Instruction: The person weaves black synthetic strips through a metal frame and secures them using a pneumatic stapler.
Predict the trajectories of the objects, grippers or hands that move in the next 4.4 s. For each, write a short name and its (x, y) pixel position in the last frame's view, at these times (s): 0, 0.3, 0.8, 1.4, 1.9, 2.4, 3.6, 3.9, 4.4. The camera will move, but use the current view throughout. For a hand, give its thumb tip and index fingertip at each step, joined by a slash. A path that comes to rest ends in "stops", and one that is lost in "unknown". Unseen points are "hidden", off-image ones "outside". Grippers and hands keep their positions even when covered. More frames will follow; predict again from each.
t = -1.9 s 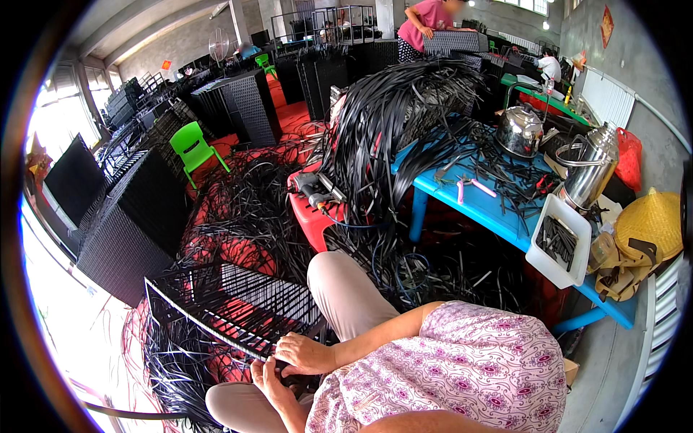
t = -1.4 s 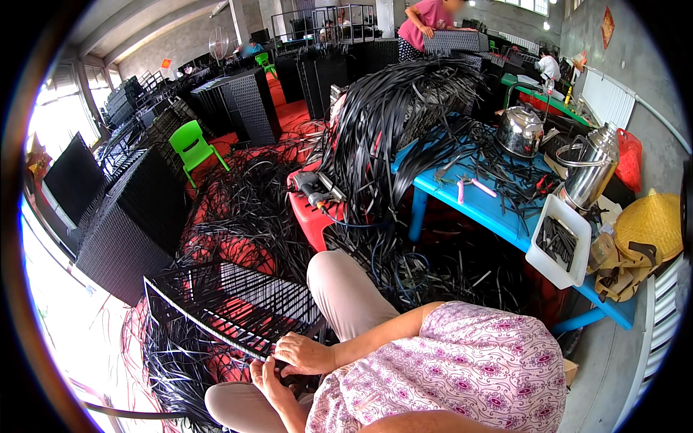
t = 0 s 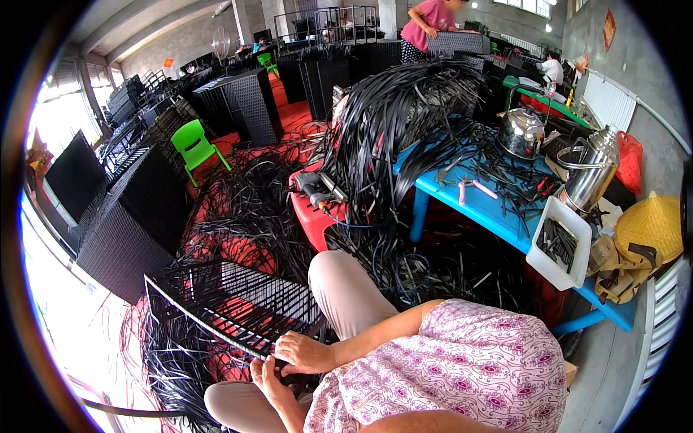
right hand: (285, 377)/(277, 354) (285, 376)/(278, 354) (285, 376)/(279, 354) (284, 376)/(277, 354) (285, 375)/(277, 354) (285, 375)/(278, 354) (289, 374)/(277, 354) (288, 363)/(280, 345) (285, 369)/(276, 349)

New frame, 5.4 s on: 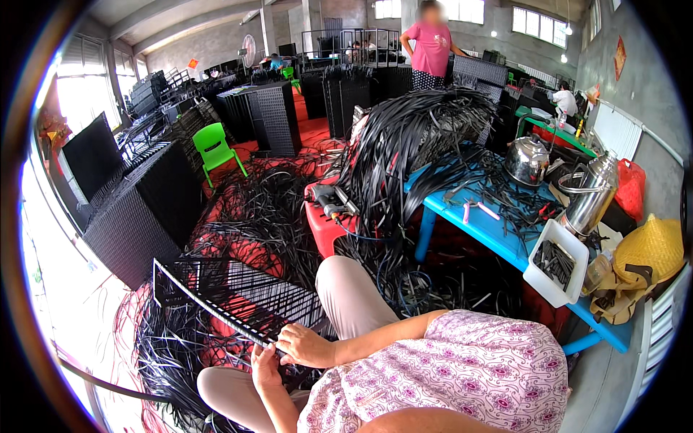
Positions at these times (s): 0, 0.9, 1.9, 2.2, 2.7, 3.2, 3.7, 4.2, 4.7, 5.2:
metal frame partly woven with black strips: (243, 298) (236, 314) (241, 299) (240, 305) stops
right hand: (285, 364)/(280, 346) (235, 284)/(239, 270) (351, 298)/(354, 275) (363, 325)/(373, 293) stops

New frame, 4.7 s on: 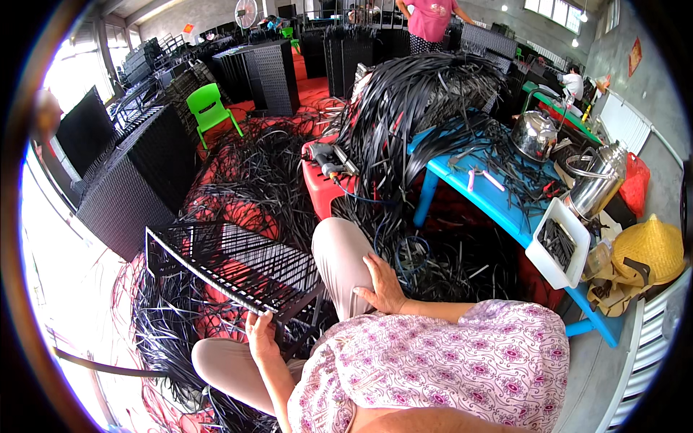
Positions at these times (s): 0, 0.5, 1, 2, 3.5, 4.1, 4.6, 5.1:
metal frame partly woven with black strips: (235, 268) (236, 267) (235, 268) (235, 268) (235, 269) (235, 267) (237, 268) (254, 274)
right hand: (357, 290)/(368, 257) (357, 290)/(368, 257) (357, 290)/(368, 257) (357, 290)/(369, 257) (357, 290)/(368, 257) (358, 291)/(369, 258) (359, 289)/(369, 256) (340, 278)/(339, 253)

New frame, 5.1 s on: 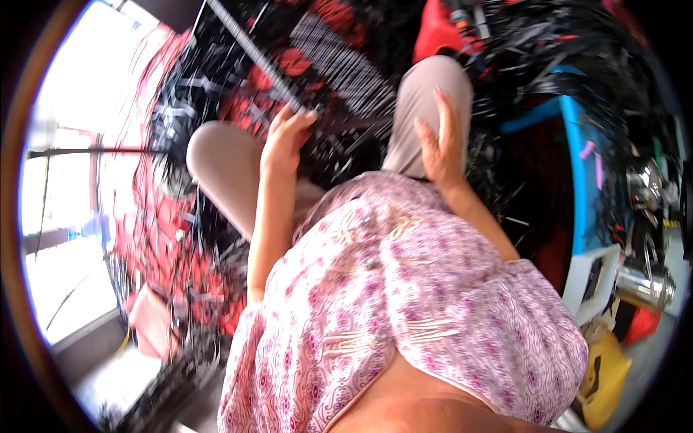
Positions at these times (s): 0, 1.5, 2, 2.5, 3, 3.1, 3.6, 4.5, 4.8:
metal frame partly woven with black strips: (309, 70) (287, 58) (283, 57) (286, 58) stops
left hand: (303, 119)/(305, 108) (297, 135)/(297, 117) (298, 137)/(296, 114) (295, 137)/(294, 115) stops
right hand: (413, 122)/(429, 95) (282, 85)/(295, 68) (431, 128)/(457, 114) unknown

